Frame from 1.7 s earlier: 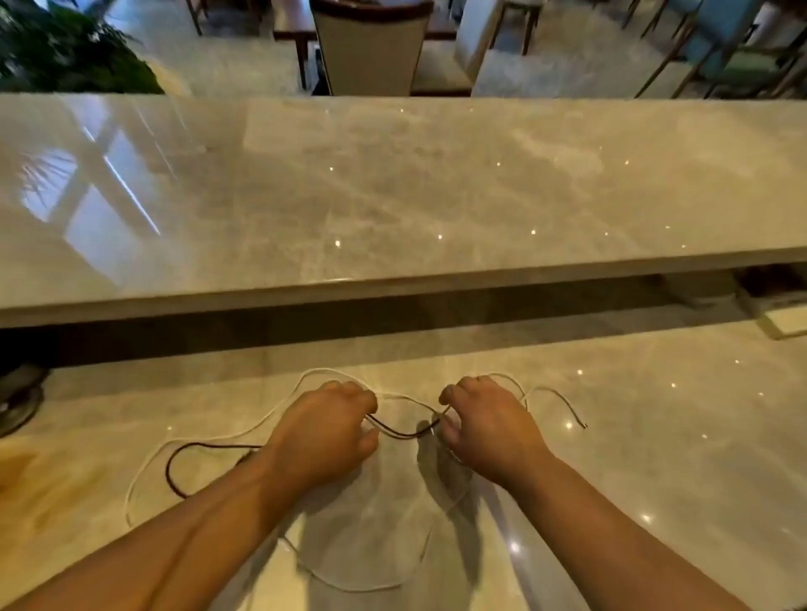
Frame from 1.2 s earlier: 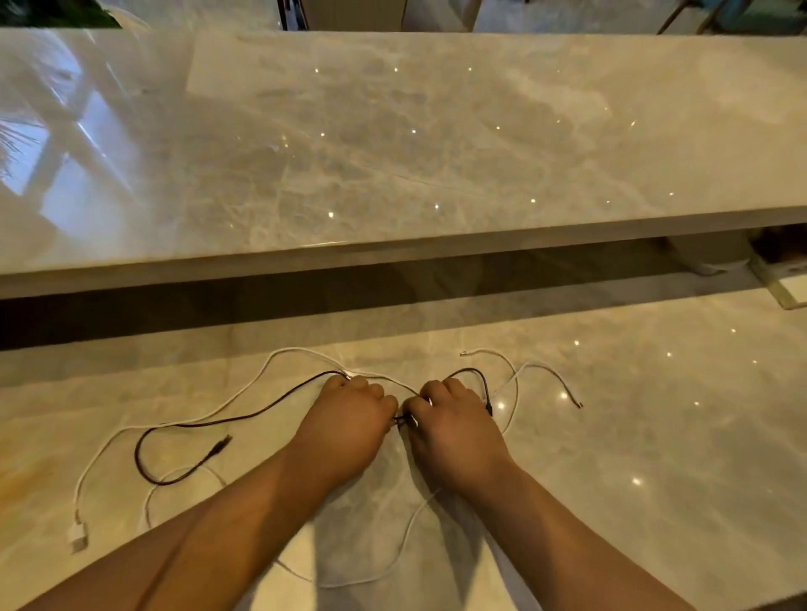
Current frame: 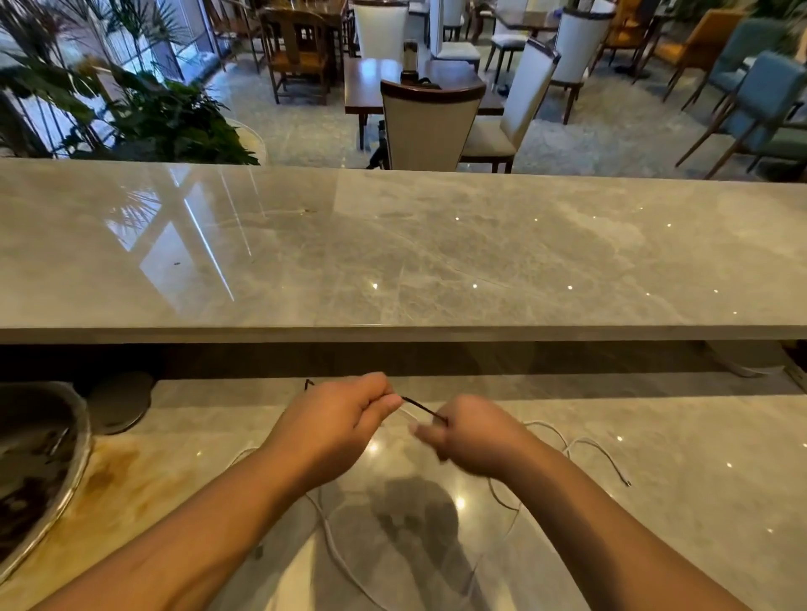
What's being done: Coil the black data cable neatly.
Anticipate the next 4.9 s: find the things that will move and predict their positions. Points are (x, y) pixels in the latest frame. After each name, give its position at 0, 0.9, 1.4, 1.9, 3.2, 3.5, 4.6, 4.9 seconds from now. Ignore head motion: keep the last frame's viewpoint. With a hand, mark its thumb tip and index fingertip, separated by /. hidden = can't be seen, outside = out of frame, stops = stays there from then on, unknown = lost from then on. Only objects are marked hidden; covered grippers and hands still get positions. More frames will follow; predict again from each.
black data cable: (419, 404) (429, 451) (397, 468) (418, 422) (424, 446) (427, 436) (402, 424) (386, 420)
left hand: (397, 395)/(384, 407) (388, 390)/(395, 436) (406, 382)/(382, 413) (414, 437)/(392, 448) (377, 416)/(379, 408) (363, 385)/(366, 374) (373, 406)/(385, 396) (361, 386)/(363, 386)
right hand: (401, 433)/(433, 469) (430, 347)/(364, 426) (409, 368)/(356, 496) (416, 353)/(381, 418) (402, 362)/(400, 406) (402, 367)/(409, 399) (395, 367)/(356, 390) (391, 374)/(352, 383)

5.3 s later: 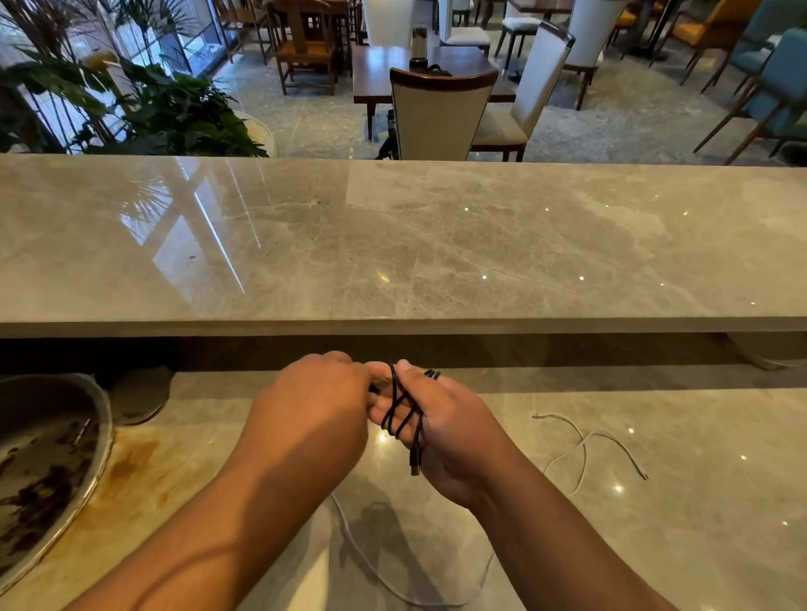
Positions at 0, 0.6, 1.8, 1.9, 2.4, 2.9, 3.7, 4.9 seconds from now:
black data cable: (402, 411) (406, 416) (404, 408) (406, 411) (402, 416) (415, 415) stops
left hand: (361, 398)/(369, 386) (394, 409)/(397, 417) (415, 418)/(413, 395) (415, 417)/(418, 407) (371, 376)/(376, 385) (393, 389)/(391, 385) (380, 395)/(394, 403) (384, 389)/(391, 395)
right hand: (404, 367)/(365, 377) (405, 370)/(367, 382) (407, 372)/(378, 379) (410, 372)/(381, 373) (409, 377)/(383, 373) (420, 377)/(398, 376) (412, 379)/(399, 402) (411, 381)/(408, 407)

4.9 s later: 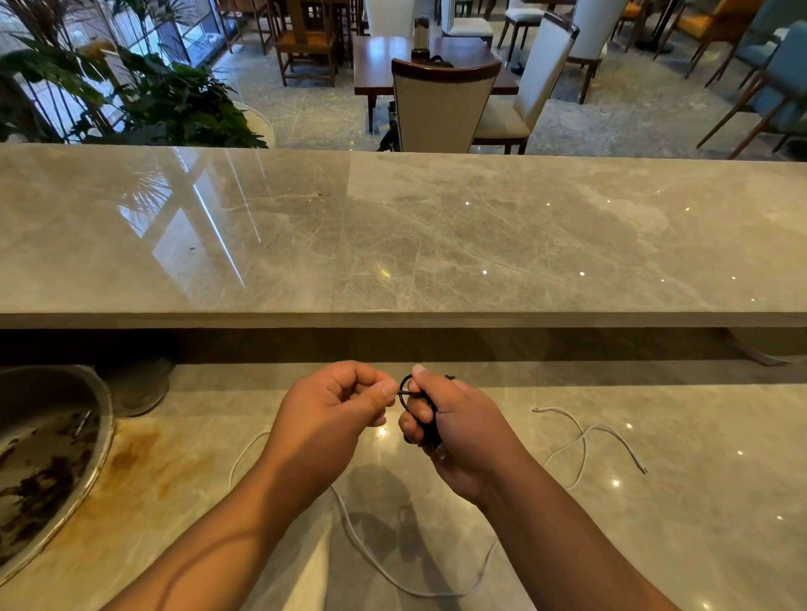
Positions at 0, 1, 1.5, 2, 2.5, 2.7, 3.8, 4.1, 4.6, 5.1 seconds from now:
black data cable: (421, 409) (414, 409) (411, 409) (407, 404) (413, 399) (408, 397) (412, 400) (408, 387) (413, 386) (407, 411)
left hand: (385, 381)/(392, 387) (383, 375)/(400, 376) (377, 391)/(396, 377) (381, 377)/(379, 360) (384, 373)/(397, 373) (368, 359)/(376, 358) (328, 346)/(332, 348) (360, 348)/(362, 349) (415, 395)/(411, 402) (397, 396)/(415, 392)
right hand: (413, 373)/(409, 399) (395, 374)/(397, 396) (393, 392)/(400, 409) (398, 393)/(408, 397) (397, 378)/(413, 387) (396, 368)/(400, 394) (419, 388)/(412, 411) (409, 377)/(400, 382) (427, 349)/(367, 380) (412, 360)/(372, 388)

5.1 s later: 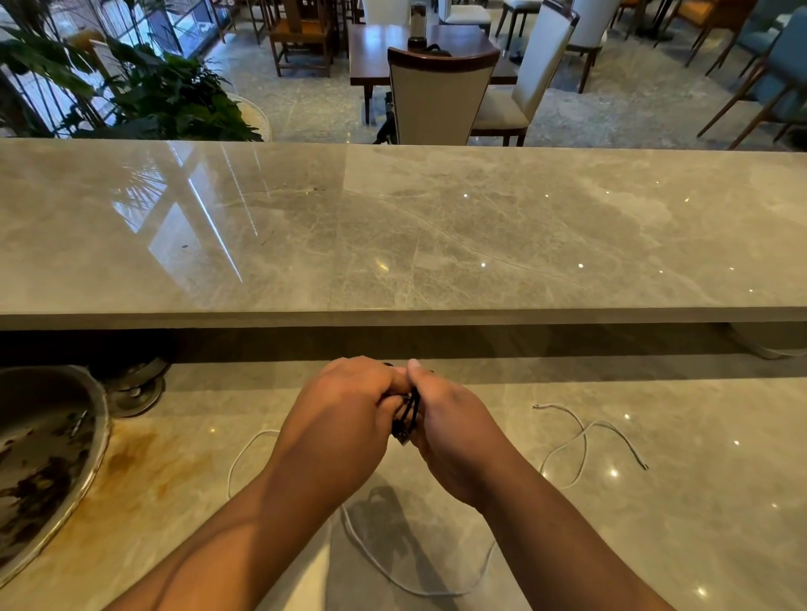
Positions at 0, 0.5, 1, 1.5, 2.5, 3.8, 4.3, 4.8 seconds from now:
black data cable: (406, 413) (398, 401) (406, 410) (400, 405) (403, 408) (383, 428) (362, 408) (393, 438)
left hand: (396, 398)/(415, 394) (388, 397)/(394, 403) (414, 420)/(420, 404) (394, 394)/(401, 390) (390, 391)/(399, 389) (383, 408)/(393, 408) (352, 403)/(355, 409) (367, 423)/(372, 420)
right hand: (411, 361)/(370, 390) (397, 368)/(367, 390) (415, 362)/(375, 386) (401, 376)/(361, 384) (419, 375)/(374, 384) (399, 382)/(357, 407) (364, 431)/(356, 432) (399, 426)/(382, 433)

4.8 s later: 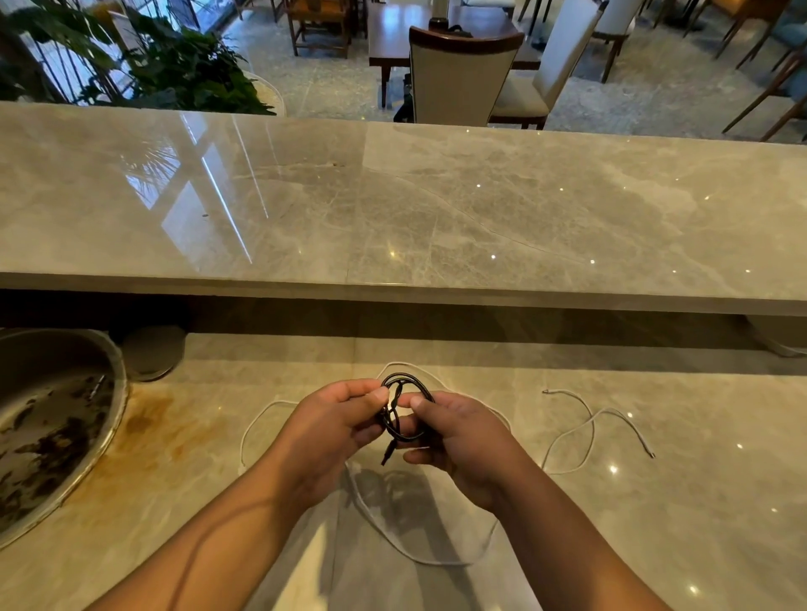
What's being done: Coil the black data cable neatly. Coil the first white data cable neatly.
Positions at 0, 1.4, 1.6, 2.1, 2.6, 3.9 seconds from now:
black data cable: (406, 409) (414, 416) (413, 425) (406, 458) (410, 462) (413, 484)
white data cable: (485, 544) (485, 544) (485, 544) (485, 544) (485, 544) (474, 495)
left hand: (382, 393)/(387, 391) (392, 410)/(395, 397) (393, 421)/(393, 415) (390, 460)/(384, 449) (385, 454)/(383, 436) (477, 496)/(463, 501)
right hand: (413, 399)/(396, 404) (400, 432)/(395, 423) (400, 443)/(397, 435) (417, 468)/(417, 460) (429, 456)/(434, 447) (483, 489)/(474, 484)

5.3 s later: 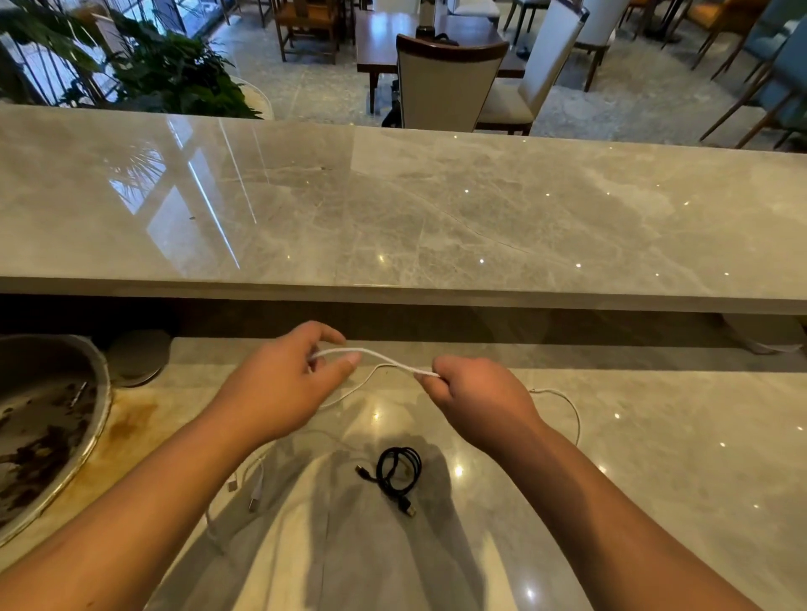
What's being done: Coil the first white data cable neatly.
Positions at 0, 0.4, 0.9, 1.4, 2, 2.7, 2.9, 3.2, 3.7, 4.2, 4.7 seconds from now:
white data cable: (378, 357) (405, 369) (429, 400) (386, 444) (383, 444) (396, 452) (388, 439) (400, 426) (421, 397) (388, 426) (391, 429)
left hand: (363, 356)/(354, 344) (388, 358)/(376, 386) (424, 417)/(406, 444) (396, 365)/(394, 406) (400, 375)/(366, 390) (399, 376)/(381, 387) (390, 348)/(373, 379) (377, 340)/(367, 373) (411, 426)/(401, 438) (382, 370)/(381, 377) (382, 366)/(382, 384)
right hand: (420, 370)/(440, 393) (405, 377)/(431, 400) (432, 310)/(402, 340) (383, 353)/(339, 445) (387, 353)/(347, 458) (374, 402)/(359, 476) (373, 368)/(343, 450) (396, 369)/(363, 430) (407, 352)/(378, 388) (393, 374)/(346, 406) (394, 373)/(351, 401)

